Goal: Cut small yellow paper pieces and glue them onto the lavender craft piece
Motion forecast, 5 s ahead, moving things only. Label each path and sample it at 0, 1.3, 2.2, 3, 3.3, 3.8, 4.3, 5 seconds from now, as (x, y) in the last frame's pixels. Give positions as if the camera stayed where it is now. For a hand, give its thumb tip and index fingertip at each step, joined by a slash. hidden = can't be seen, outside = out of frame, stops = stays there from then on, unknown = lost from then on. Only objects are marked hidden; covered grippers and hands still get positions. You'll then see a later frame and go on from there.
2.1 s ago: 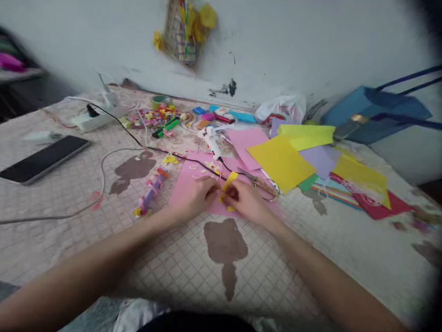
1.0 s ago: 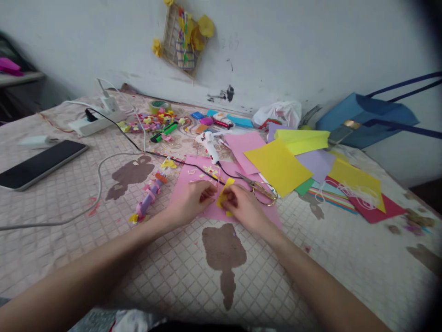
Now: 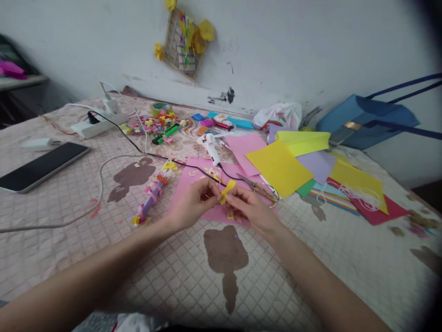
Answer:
small yellow paper piece: (223, 198) (227, 206) (225, 199) (226, 203) (227, 204) (227, 205) stops
left hand: (223, 198)/(218, 197) (228, 208)/(229, 209) (230, 206)/(226, 203) (227, 205)/(224, 209) stops
right hand: (228, 196)/(229, 202) (230, 202)/(231, 207) (231, 200)/(232, 206) (234, 196)/(232, 206) (231, 199)/(230, 208) (229, 203)/(232, 210) stops

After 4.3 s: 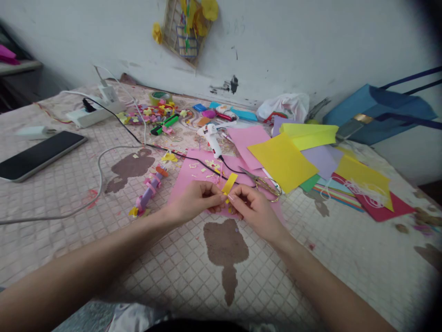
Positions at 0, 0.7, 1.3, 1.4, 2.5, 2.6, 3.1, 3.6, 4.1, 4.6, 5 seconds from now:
small yellow paper piece: (227, 199) (227, 201) (226, 198) (224, 193) (221, 182) stops
gold-handled scissors: (260, 181) (260, 181) (260, 181) (255, 179) (244, 197) (244, 198) stops
left hand: (229, 198)/(224, 204) (230, 200)/(225, 205) (229, 199)/(223, 203) (227, 195)/(221, 201) (223, 184)/(220, 187) stops
right hand: (229, 197)/(231, 203) (229, 197)/(232, 205) (231, 195)/(232, 203) (245, 186)/(246, 192) (241, 209)/(251, 215) (241, 211)/(252, 217) (241, 212)/(253, 219) (241, 209)/(253, 218) stops

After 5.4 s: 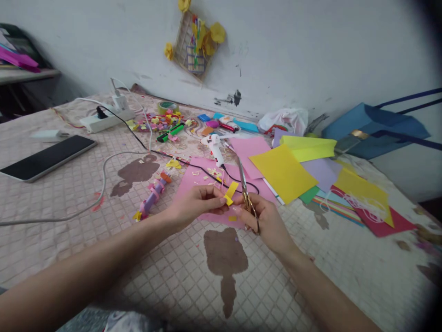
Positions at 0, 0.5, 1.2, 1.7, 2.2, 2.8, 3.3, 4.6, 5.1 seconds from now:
small yellow paper piece: (229, 200) (231, 207) (224, 188) (220, 182) (219, 182) (223, 190) (231, 206) (230, 212) (230, 210)
gold-handled scissors: (247, 197) (245, 196) (240, 201) (235, 209) (236, 209) (244, 198) stops
left hand: (229, 201)/(226, 204) (233, 211)/(232, 208) (223, 188)/(219, 193) (220, 184)/(215, 188) (220, 183)/(215, 188) (224, 190)/(220, 194) (232, 207)/(229, 209) (234, 212)/(228, 218) (233, 209)/(228, 217)
right hand: (234, 209)/(235, 204) (235, 208)/(238, 211) (236, 206)/(240, 220) (230, 213)/(238, 225) (229, 212)/(240, 226) (236, 203)/(240, 215) (235, 206)/(238, 212) (233, 207)/(237, 215) (233, 208)/(237, 216)

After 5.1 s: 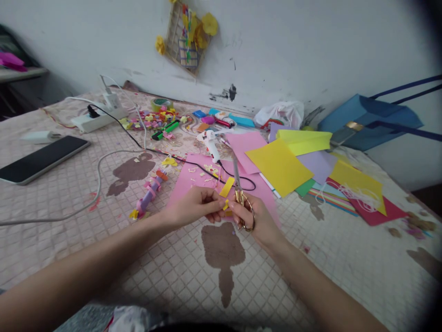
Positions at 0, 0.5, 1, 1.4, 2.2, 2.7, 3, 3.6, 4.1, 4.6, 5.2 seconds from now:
small yellow paper piece: (226, 205) (227, 206) (227, 206) (224, 196) (213, 178) stops
gold-handled scissors: (239, 192) (236, 190) (239, 193) (245, 190) (229, 208) stops
left hand: (229, 204)/(224, 211) (228, 206)/(229, 206) (229, 205)/(224, 208) (226, 197)/(221, 201) (215, 180)/(211, 184) stops
right hand: (229, 202)/(234, 210) (231, 205)/(239, 215) (230, 204)/(234, 212) (235, 196)/(239, 209) (220, 212)/(230, 224) (221, 211)/(230, 224) (222, 211)/(231, 224) (221, 211)/(230, 222) (223, 211)/(232, 223) stops

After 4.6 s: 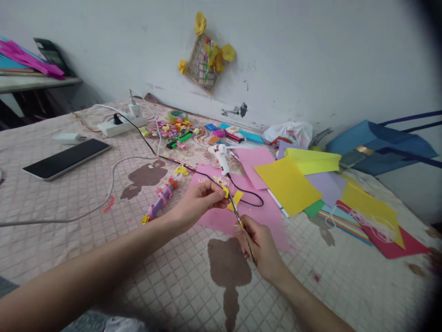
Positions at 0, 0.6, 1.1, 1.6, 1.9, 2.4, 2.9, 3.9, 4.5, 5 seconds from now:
small yellow paper piece: (226, 192) (225, 192) (226, 192) (225, 192) (225, 192) (225, 192) (226, 192) (240, 221) (236, 224) (229, 196)
gold-handled scissors: (240, 221) (240, 221) (239, 220) (238, 222) (238, 222) (238, 222) (238, 222) (244, 207) (251, 209) (243, 217)
left hand: (228, 192)/(223, 196) (227, 194)/(222, 196) (228, 192)/(223, 197) (228, 193)/(223, 198) (227, 193)/(223, 198) (226, 192)/(223, 198) (226, 193)/(223, 198) (237, 221)/(244, 225) (241, 223)/(234, 228) (230, 195)/(225, 201)
right hand: (233, 224)/(241, 239) (231, 227)/(242, 241) (234, 224)/(237, 239) (232, 223)/(239, 241) (232, 225)/(238, 240) (232, 225)/(238, 240) (231, 226)/(239, 241) (242, 224)/(249, 231) (241, 218)/(245, 228) (239, 222)/(241, 237)

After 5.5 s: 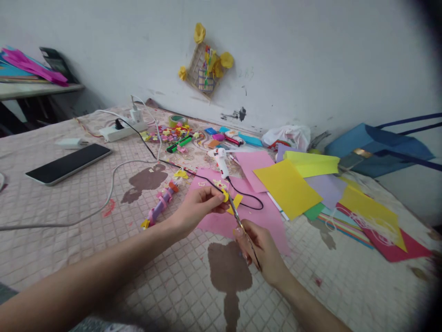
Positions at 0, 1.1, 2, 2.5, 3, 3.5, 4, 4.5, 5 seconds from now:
small yellow paper piece: (226, 196) (225, 196) (224, 194) (224, 194) (224, 194) (224, 194) (224, 194) (225, 196) (233, 224)
gold-handled scissors: (239, 222) (239, 224) (239, 223) (239, 224) (238, 225) (239, 225) (239, 225) (242, 219) (252, 213)
left hand: (227, 196)/(223, 202) (227, 195)/(223, 201) (225, 193)/(223, 199) (225, 194)/(225, 198) (225, 194)/(224, 198) (225, 194)/(224, 198) (225, 194)/(224, 198) (228, 195)/(224, 201) (237, 224)/(231, 227)
right hand: (234, 228)/(243, 245) (233, 229)/(243, 244) (234, 228)/(240, 244) (233, 228)/(241, 246) (232, 228)/(241, 245) (232, 228)/(241, 245) (231, 227)/(241, 244) (240, 224)/(241, 241) (241, 226)/(240, 227)

